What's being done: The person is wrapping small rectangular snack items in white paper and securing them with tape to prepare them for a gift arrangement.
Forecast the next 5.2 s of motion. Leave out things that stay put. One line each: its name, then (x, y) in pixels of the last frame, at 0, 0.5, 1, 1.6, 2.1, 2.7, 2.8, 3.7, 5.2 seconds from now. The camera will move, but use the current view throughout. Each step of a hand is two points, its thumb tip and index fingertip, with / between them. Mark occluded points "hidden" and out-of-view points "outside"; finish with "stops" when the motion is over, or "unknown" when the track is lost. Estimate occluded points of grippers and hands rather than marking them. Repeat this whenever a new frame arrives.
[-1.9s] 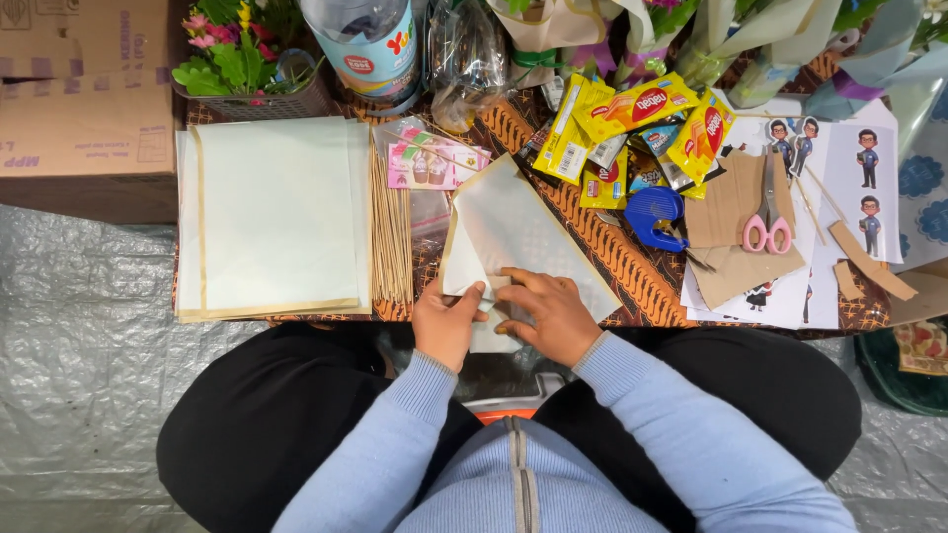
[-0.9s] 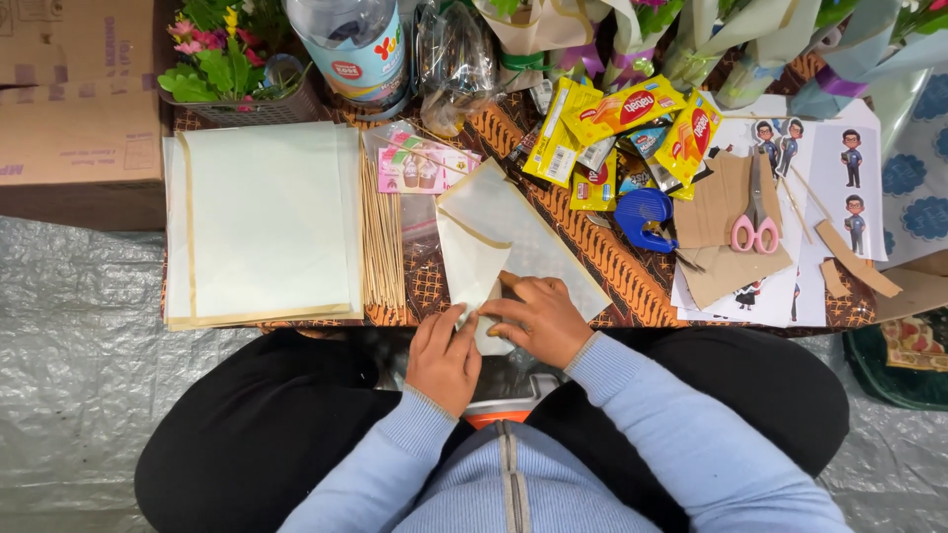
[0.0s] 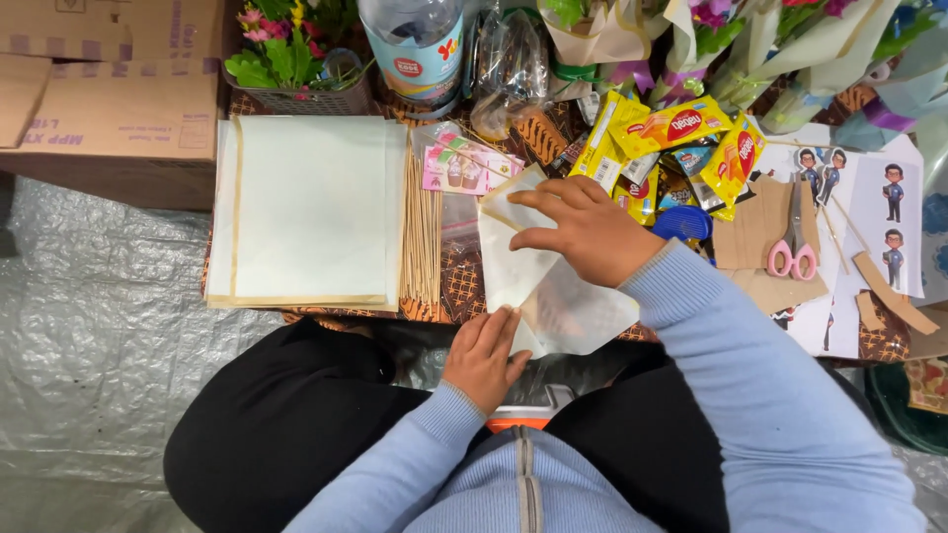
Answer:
translucent white wrapping sheet with gold edge: (548, 281) (546, 279) (549, 279) (539, 279) (538, 274) (537, 252) stops
small brown cardboard piece: (551, 308) (551, 308) (551, 308) hidden hidden (523, 277) (525, 287) (524, 284) (523, 291)
right hand: (551, 237)/(518, 241) (580, 276)/(528, 251) (512, 264)/(516, 258) (467, 273)/(467, 262) (496, 239)/(496, 237) (515, 297)/(522, 271) (512, 300)/(516, 282) (512, 299)/(519, 278) (530, 284)/(529, 273)

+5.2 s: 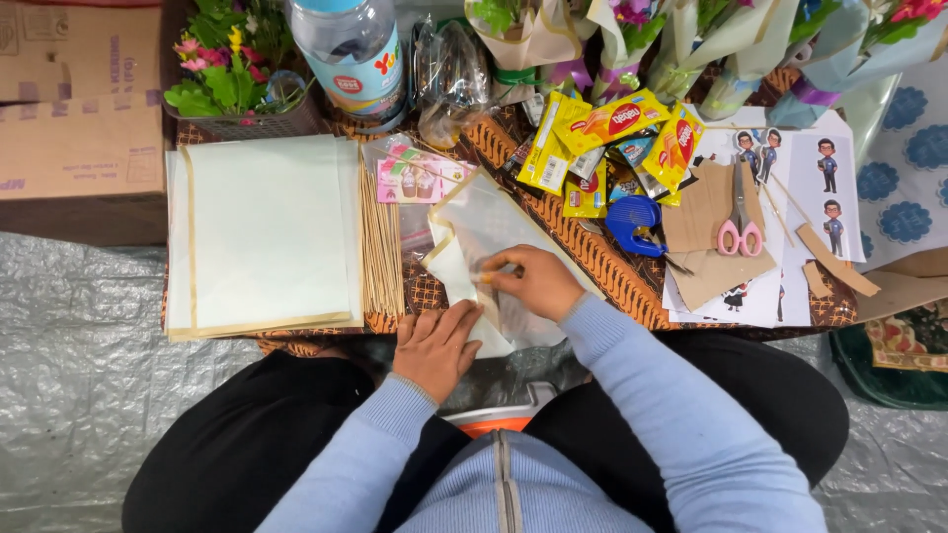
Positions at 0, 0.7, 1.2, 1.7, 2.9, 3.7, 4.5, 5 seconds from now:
translucent white wrapping sheet with gold edge: (496, 252) (504, 273) (497, 273) (498, 272) (484, 255) stops
blue tape dispenser: (634, 225) (634, 225) (634, 225) (623, 243) (518, 297) stops
small brown cardboard piece: (487, 289) (461, 309) stops
left hand: (482, 342)/(478, 306) (468, 353)/(470, 312) (462, 354)/(460, 315) (467, 352)/(467, 313) (464, 339)/(512, 287) (481, 331)/(510, 280) stops
right hand: (488, 281)/(487, 270) (804, 295)/(789, 287) (679, 269)/(680, 253) (634, 278)/(648, 256) (539, 310)/(539, 303) (527, 318)/(535, 291) (544, 305)/(544, 316) (556, 313)/(555, 324)

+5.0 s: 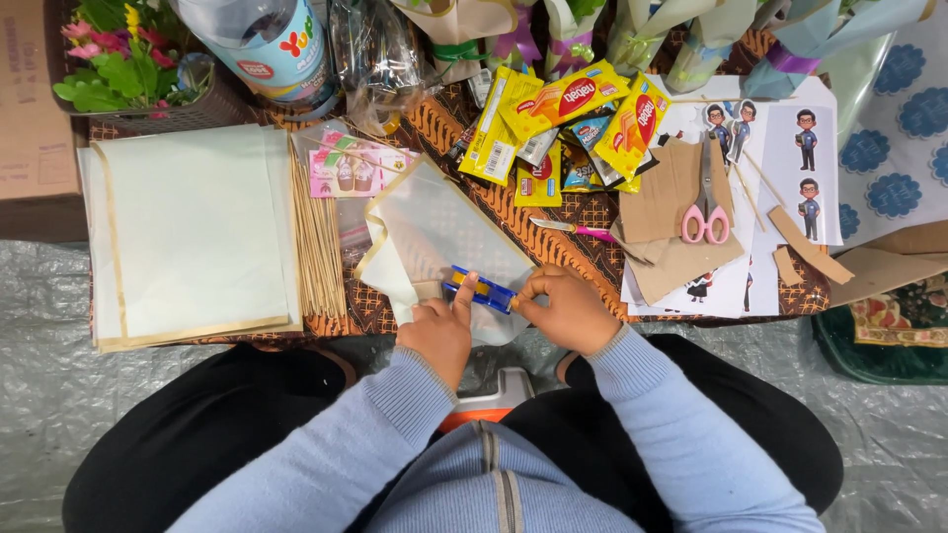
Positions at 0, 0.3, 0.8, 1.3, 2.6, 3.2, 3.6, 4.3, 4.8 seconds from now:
blue tape dispenser: (480, 290) (479, 290) (480, 290) (519, 270) (591, 252) stops
small brown cardboard piece: (427, 292) (427, 292) (427, 292) (427, 292) (449, 288) (448, 289) (449, 291) (444, 291) (437, 288)
left hand: (445, 326)/(468, 268) (445, 328)/(467, 270) (446, 329)/(468, 271) (445, 330)/(476, 269) (436, 341)/(411, 307) (434, 351)/(417, 319) (439, 350)/(418, 305) stops
right hand: (521, 300)/(521, 311) (525, 303)/(527, 314) (537, 289)/(534, 295) (535, 287)/(550, 245) (433, 308)/(456, 221) (434, 308)/(452, 218) (434, 310)/(452, 220) (435, 308)/(456, 220) (437, 308)/(427, 314)

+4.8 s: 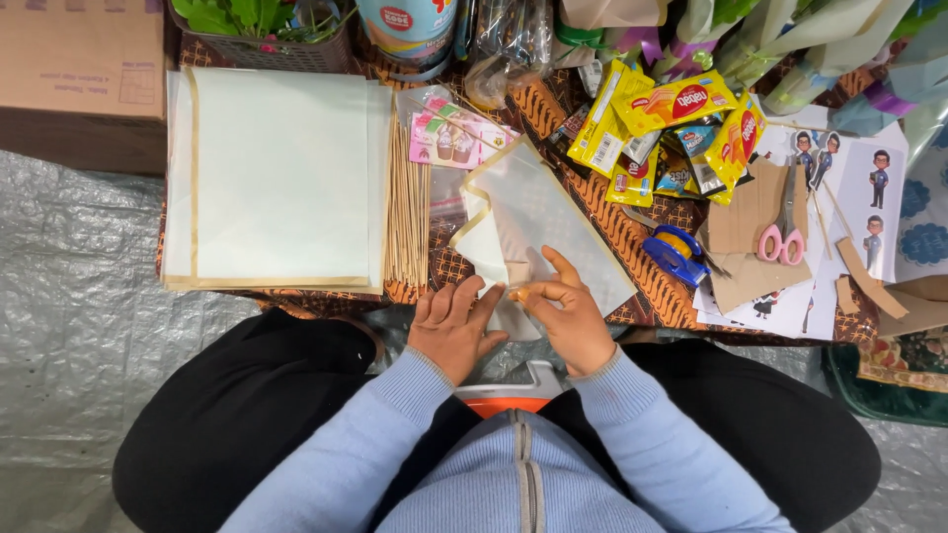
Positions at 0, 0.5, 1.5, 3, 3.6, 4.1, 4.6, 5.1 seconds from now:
right hand: (523, 290)/(510, 295) (519, 295)/(508, 292) (519, 288)/(510, 281) (509, 292)/(537, 246) (507, 286)/(518, 249) (511, 282)/(516, 249) (511, 276)/(515, 249) (516, 278)/(526, 232)

